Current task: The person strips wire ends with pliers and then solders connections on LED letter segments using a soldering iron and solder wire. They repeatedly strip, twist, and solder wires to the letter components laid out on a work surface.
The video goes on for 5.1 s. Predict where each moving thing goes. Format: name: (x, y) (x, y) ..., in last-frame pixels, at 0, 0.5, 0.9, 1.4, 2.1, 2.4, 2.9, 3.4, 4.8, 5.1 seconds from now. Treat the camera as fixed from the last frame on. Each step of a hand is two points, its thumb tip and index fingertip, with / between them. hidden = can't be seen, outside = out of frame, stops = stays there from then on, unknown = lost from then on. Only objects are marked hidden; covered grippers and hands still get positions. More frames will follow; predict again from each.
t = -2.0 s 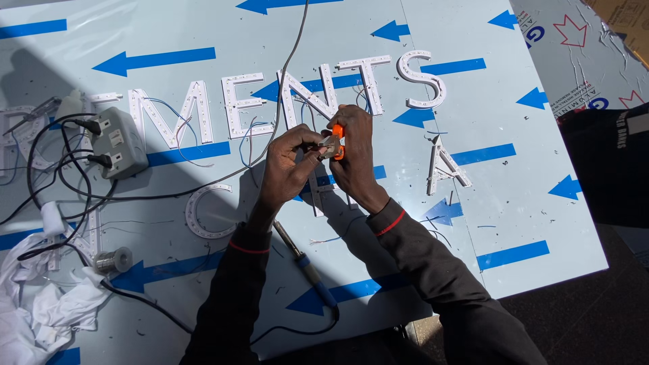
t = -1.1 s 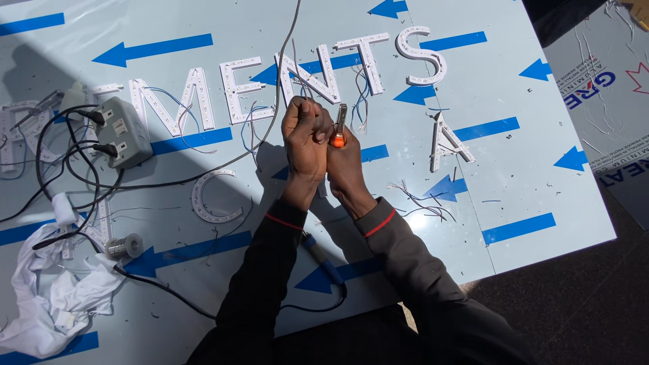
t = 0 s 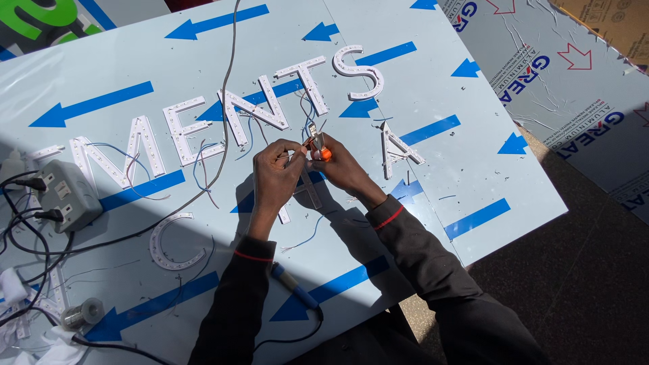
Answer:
orange-handled pliers: (321, 150) (326, 148) (331, 151) (322, 147) (319, 153) (337, 151) (382, 156) (360, 174) (303, 165) (289, 175)
thin wire with stripped ends: (304, 149) (308, 149) (314, 147) (316, 132) (309, 128) (305, 105) (305, 111) (304, 117) stops
left hand: (305, 147)/(309, 152) (308, 151)/(311, 153) (318, 155)/(318, 148) (319, 132)/(321, 123) (311, 121)/(318, 134) (295, 104)/(303, 117) (345, 90)/(327, 74) (241, 142)/(255, 134) (277, 170)/(286, 167) (268, 180)/(275, 181)
right hand: (313, 163)/(306, 148) (315, 163)/(316, 153) (312, 164)/(316, 159) (300, 164)/(302, 155) (301, 169)/(301, 162) (316, 159)/(318, 156) (378, 143)/(361, 144) (345, 186)/(345, 164) (288, 159)/(288, 141) (272, 169)/(274, 148)

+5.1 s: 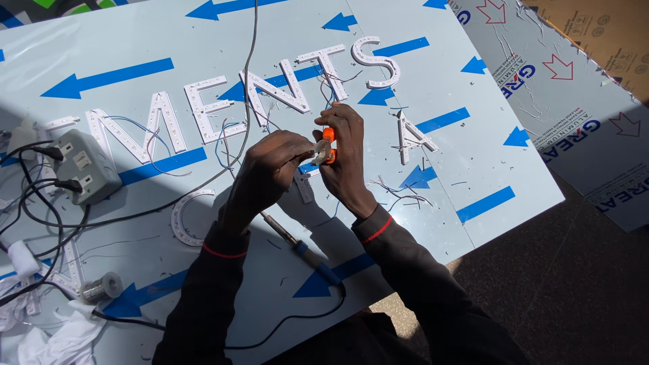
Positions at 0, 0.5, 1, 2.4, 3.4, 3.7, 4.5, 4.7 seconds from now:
orange-handled pliers: (327, 147) (315, 153) (318, 154) (309, 150) (282, 163) (284, 161) (357, 155) (343, 157)
left hand: (309, 150)/(315, 151) (293, 161)/(301, 161) (287, 156)/(274, 153) (292, 157)/(303, 166) (261, 153)/(273, 157) (211, 144)/(229, 146) (229, 110)/(235, 111) (213, 130)/(221, 130)
right hand: (310, 141)/(315, 120) (295, 149)/(304, 127) (303, 145)/(311, 137) (297, 165)/(290, 142) (259, 181)/(264, 174) (264, 179)/(271, 167) (342, 174)/(338, 143) (330, 177)/(324, 150)

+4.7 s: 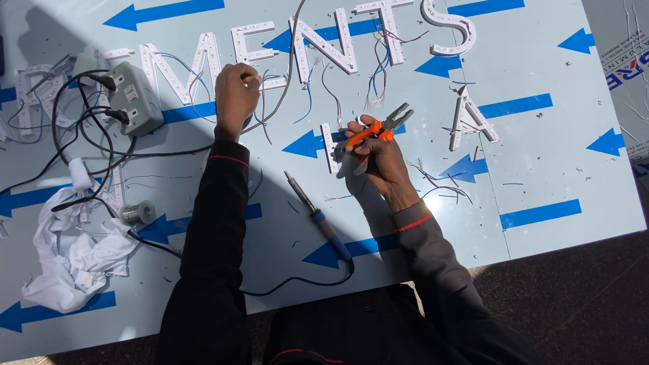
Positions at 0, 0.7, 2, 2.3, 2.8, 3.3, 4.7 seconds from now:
orange-handled pliers: (379, 130) (329, 125) (299, 121) (303, 120) (311, 124) (346, 120) (314, 123)
thin brown wire: (263, 122) (269, 115) (268, 115) (272, 113) (267, 90) (261, 120) hidden
left hand: (252, 79)/(260, 80) (260, 89)/(266, 87) (222, 113)/(230, 106) (226, 115)/(238, 100) (233, 99)/(263, 95) (266, 37)/(283, 57) (282, 127)/(273, 123)
right hand: (360, 150)/(361, 118) (316, 135)/(306, 110) (279, 133)/(285, 110) (279, 127)/(285, 114) (287, 132)/(295, 122) (323, 122)/(330, 113) (297, 111)/(307, 98)

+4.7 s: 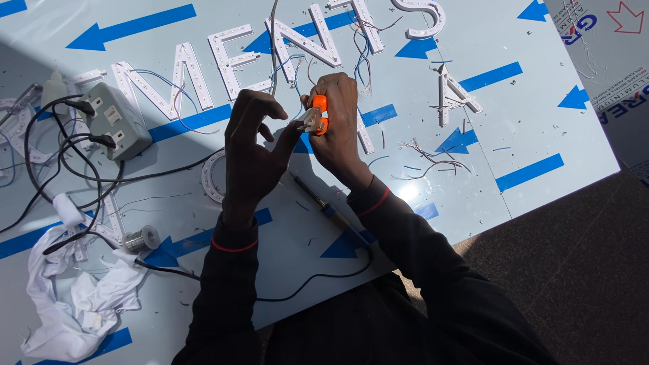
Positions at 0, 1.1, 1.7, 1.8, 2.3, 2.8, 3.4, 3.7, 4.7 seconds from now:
orange-handled pliers: (317, 116) (327, 115) (307, 122) (305, 123) (302, 128) (274, 135) (320, 135) (355, 133) (371, 148)
left hand: (296, 120)/(287, 118) (246, 110)/(257, 109) (277, 130)/(280, 138) (275, 134)/(276, 142) (267, 135)/(266, 142) (246, 133)/(251, 120) (170, 118)/(188, 121) (237, 79)/(254, 92) (259, 181)/(254, 166)
right hand: (299, 106)/(307, 92) (307, 132)/(304, 111) (302, 142)/(293, 120) (299, 142)/(290, 121) (285, 143)/(288, 133) (251, 151)/(252, 145) (289, 145)/(302, 132) (330, 149)/(333, 133) (365, 154)/(361, 140)

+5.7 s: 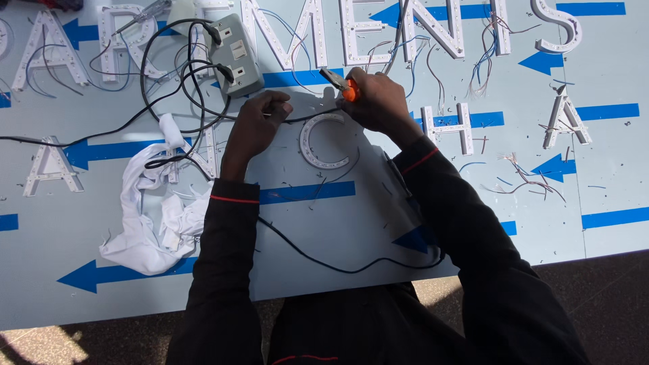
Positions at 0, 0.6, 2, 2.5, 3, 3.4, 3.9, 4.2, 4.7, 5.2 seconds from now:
orange-handled pliers: (345, 88) (329, 82) stops
blue-handled soldering iron: (405, 191) (405, 191) (443, 160) (525, 144) (472, 143) (428, 150) (426, 151) (432, 149) (406, 138) (406, 141)
thin blue wire: (350, 168) (350, 168) (350, 168) (350, 168) (350, 168) (350, 168) (366, 163) (283, 171) (303, 121) (289, 157)
left hand: (285, 107)/(288, 99) (266, 111)/(269, 98) (267, 185)/(273, 183) (285, 169)/(295, 164) (329, 122)/(338, 120) (333, 135)/(332, 113) (374, 157)/(376, 155) (285, 113)/(286, 103) (321, 110)/(321, 106) (290, 158)/(293, 152)
right hand: (343, 104)/(349, 85) (360, 118)/(373, 102) (422, 189)/(440, 173) (537, 183)/(539, 162) (487, 169)/(482, 156) (443, 174)/(437, 159) (447, 167)/(439, 154) (450, 166)/(441, 157) (426, 149)/(426, 139) (433, 148)/(424, 136)

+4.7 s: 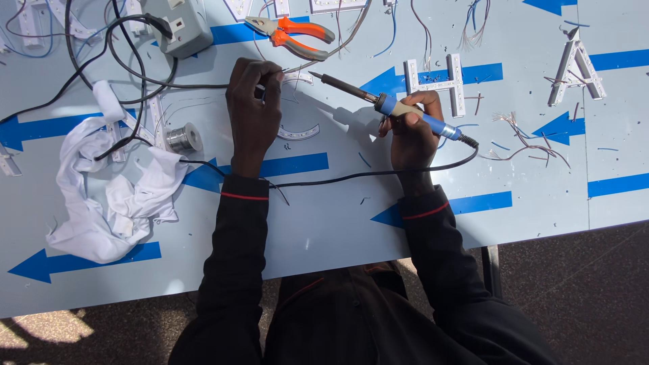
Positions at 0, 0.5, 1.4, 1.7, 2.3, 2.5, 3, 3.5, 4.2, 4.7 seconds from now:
blue-handled soldering iron: (386, 103) (386, 106) (394, 91) (387, 94) (377, 97) (377, 98) (376, 98) (377, 97) (394, 95) (406, 109)
thin blue wire: (260, 89) (248, 134) (259, 79) (263, 83) (266, 85) (265, 85) (266, 85) (264, 84) (269, 119) (265, 160)
left hand: (279, 74)/(279, 70) (249, 136)/(252, 128) (279, 70)/(280, 65) (291, 70)/(292, 65) (294, 72)/(294, 68) (295, 73)/(294, 69) (295, 74)/(295, 70) (294, 74)/(293, 71) (253, 129)/(255, 129) (271, 148)/(277, 151)
right hand: (408, 116)/(409, 103) (417, 114)/(408, 99) (419, 103)/(414, 92) (411, 104)/(409, 93) (402, 110)/(401, 98) (400, 110)/(399, 98) (401, 110)/(401, 99) (403, 109)/(402, 99) (423, 103)/(411, 98) (436, 119)/(428, 105)

